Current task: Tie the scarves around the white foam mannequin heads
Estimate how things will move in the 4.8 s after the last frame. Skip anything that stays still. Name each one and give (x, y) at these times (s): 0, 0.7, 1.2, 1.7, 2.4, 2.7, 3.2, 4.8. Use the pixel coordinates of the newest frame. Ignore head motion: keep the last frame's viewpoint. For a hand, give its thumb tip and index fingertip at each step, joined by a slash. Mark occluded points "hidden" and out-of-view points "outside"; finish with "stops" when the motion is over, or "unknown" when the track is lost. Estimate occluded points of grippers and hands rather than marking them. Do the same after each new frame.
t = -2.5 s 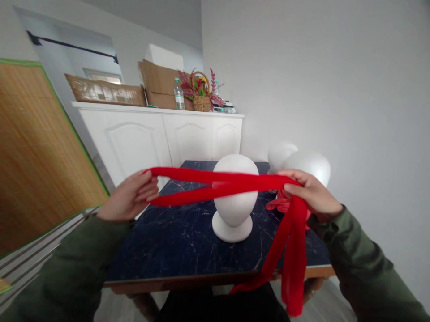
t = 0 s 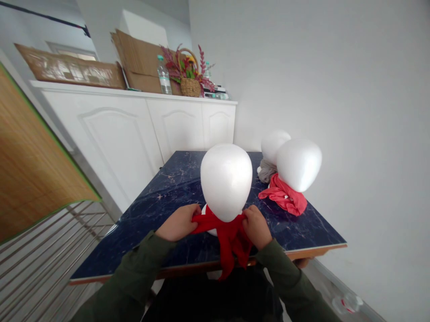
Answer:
white foam mannequin head: (226, 186) (286, 192) (308, 193) stops
bright red scarf: (228, 233) (274, 234) (285, 230) stops
left hand: (194, 224)/(201, 220) (257, 233)/(267, 215) (270, 229)/(272, 207) (261, 238)/(258, 211) (212, 202)/(215, 197) (212, 203)/(215, 197) stops
right hand: (247, 219)/(242, 221) (296, 225)/(288, 217) (304, 226)/(304, 216) (302, 251)/(318, 239) (210, 197)/(207, 193) (211, 198)/(207, 193) (210, 198)/(207, 193) (223, 214)/(220, 200)

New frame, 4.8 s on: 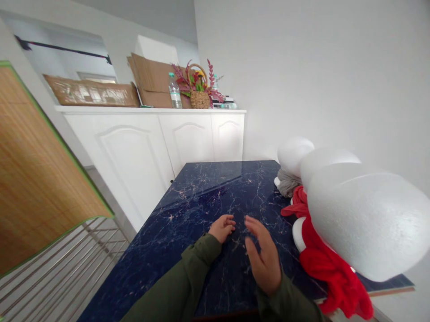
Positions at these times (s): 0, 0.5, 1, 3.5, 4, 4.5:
white foam mannequin head: (363, 224) (361, 225) (284, 194) (227, 183) (225, 181) (192, 167)
bright red scarf: (329, 270) (330, 272) (280, 266) (191, 217) (189, 236) (189, 236)
left hand: (231, 228)/(234, 218) (304, 253)/(302, 219) (269, 231)/(258, 196) (182, 167)/(182, 162) (212, 201)/(210, 186) (195, 191)/(193, 182)

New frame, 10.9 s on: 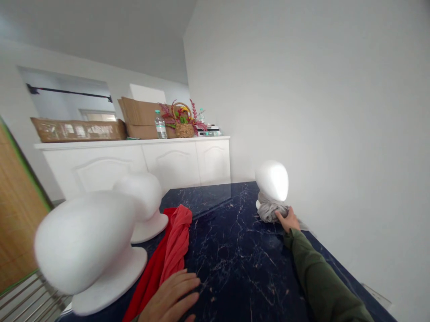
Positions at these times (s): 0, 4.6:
white foam mannequin head: (271, 185) (245, 201)
gray scarf: (271, 211) (182, 256)
left hand: (184, 308)/(199, 297) (195, 161)/(193, 160)
right hand: (278, 212)/(285, 208) outside/(186, 291)

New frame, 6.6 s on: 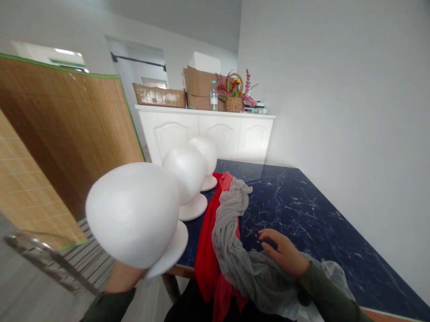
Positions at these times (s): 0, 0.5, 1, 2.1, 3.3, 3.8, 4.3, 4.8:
white foam mannequin head: (136, 219) (139, 211) (139, 211) (139, 211) (139, 211) (133, 217) (265, 188) (293, 199)
right hand: (265, 247)/(259, 243) (255, 313)/(240, 281) unknown

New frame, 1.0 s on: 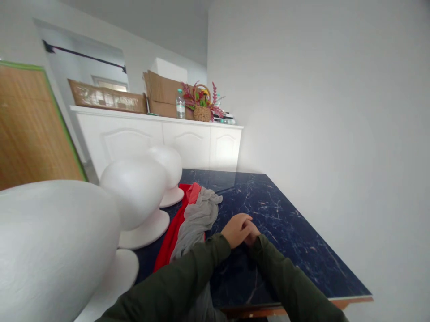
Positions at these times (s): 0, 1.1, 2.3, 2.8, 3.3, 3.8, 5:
white foam mannequin head: (57, 255) (57, 255) (57, 255) (47, 262) (231, 198) (258, 205) (257, 205)
gray scarf: (194, 228) (194, 228) (194, 228) (194, 228) (194, 228) (194, 228) (207, 247)
left hand: (250, 230)/(253, 223) (240, 233)/(243, 223) unknown

